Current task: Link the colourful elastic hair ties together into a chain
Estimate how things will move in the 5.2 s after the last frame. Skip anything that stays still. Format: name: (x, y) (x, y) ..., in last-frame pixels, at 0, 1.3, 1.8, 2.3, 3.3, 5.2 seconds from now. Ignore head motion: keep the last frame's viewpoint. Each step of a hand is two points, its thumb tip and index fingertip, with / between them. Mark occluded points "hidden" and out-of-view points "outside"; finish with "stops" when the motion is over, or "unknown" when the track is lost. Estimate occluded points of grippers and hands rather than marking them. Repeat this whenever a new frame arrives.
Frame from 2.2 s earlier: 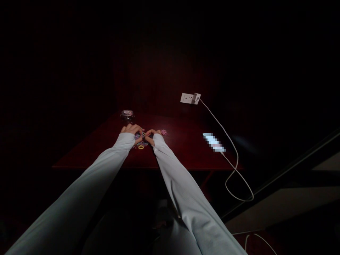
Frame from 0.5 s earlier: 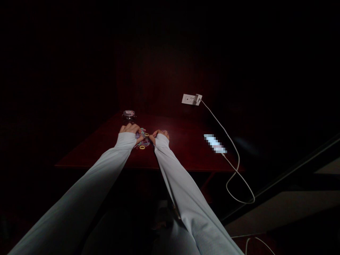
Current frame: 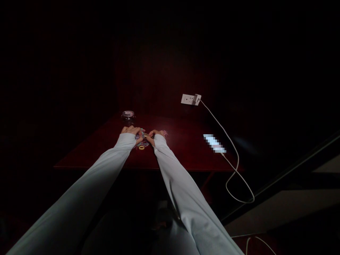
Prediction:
right hand: (146, 137)/(148, 137) (147, 135)/(146, 134) (149, 133)/(147, 134) (146, 131)/(150, 139) (147, 131)/(147, 139) (148, 129)/(147, 136)

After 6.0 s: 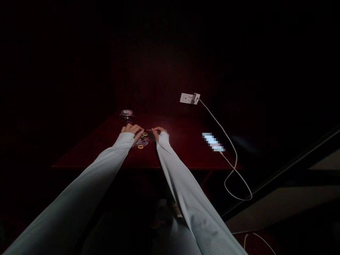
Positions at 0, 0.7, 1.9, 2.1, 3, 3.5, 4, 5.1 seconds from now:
bunch of colourful hair ties: (142, 140) (140, 139) (137, 137) (136, 137) (134, 137) stops
left hand: (142, 131)/(143, 132) (136, 127)/(137, 129) (126, 122)/(130, 129) (127, 120)/(131, 129) unknown

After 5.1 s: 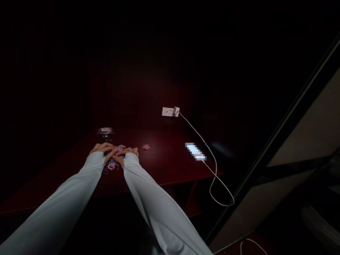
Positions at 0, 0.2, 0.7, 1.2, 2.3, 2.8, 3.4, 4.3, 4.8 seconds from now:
left hand: (114, 150)/(114, 151) (113, 149)/(113, 150) (114, 148)/(113, 150) (113, 149)/(114, 149) (116, 150)/(114, 151) (115, 149)/(115, 150) (115, 148)/(114, 150) (94, 142)/(104, 145) (117, 148)/(119, 147)
right hand: (112, 157)/(114, 156) (112, 157)/(114, 156) (115, 155)/(116, 155) (114, 155)/(116, 154) (112, 157)/(113, 156) (108, 159)/(112, 154) (113, 154)/(115, 153) (122, 144)/(120, 147) (122, 151)/(122, 152)

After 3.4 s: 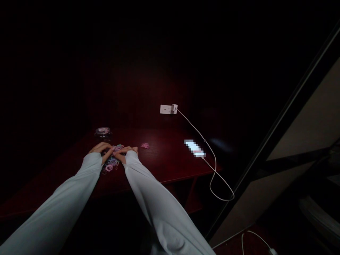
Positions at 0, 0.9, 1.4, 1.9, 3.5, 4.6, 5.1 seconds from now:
bunch of colourful hair ties: (113, 159) (111, 158) (117, 159) stops
left hand: (114, 148)/(113, 149) (92, 142)/(102, 145) (115, 147)/(118, 146) (119, 150)/(122, 149) stops
right hand: (112, 153)/(113, 152) (120, 144)/(118, 146) (121, 150)/(121, 151) stops

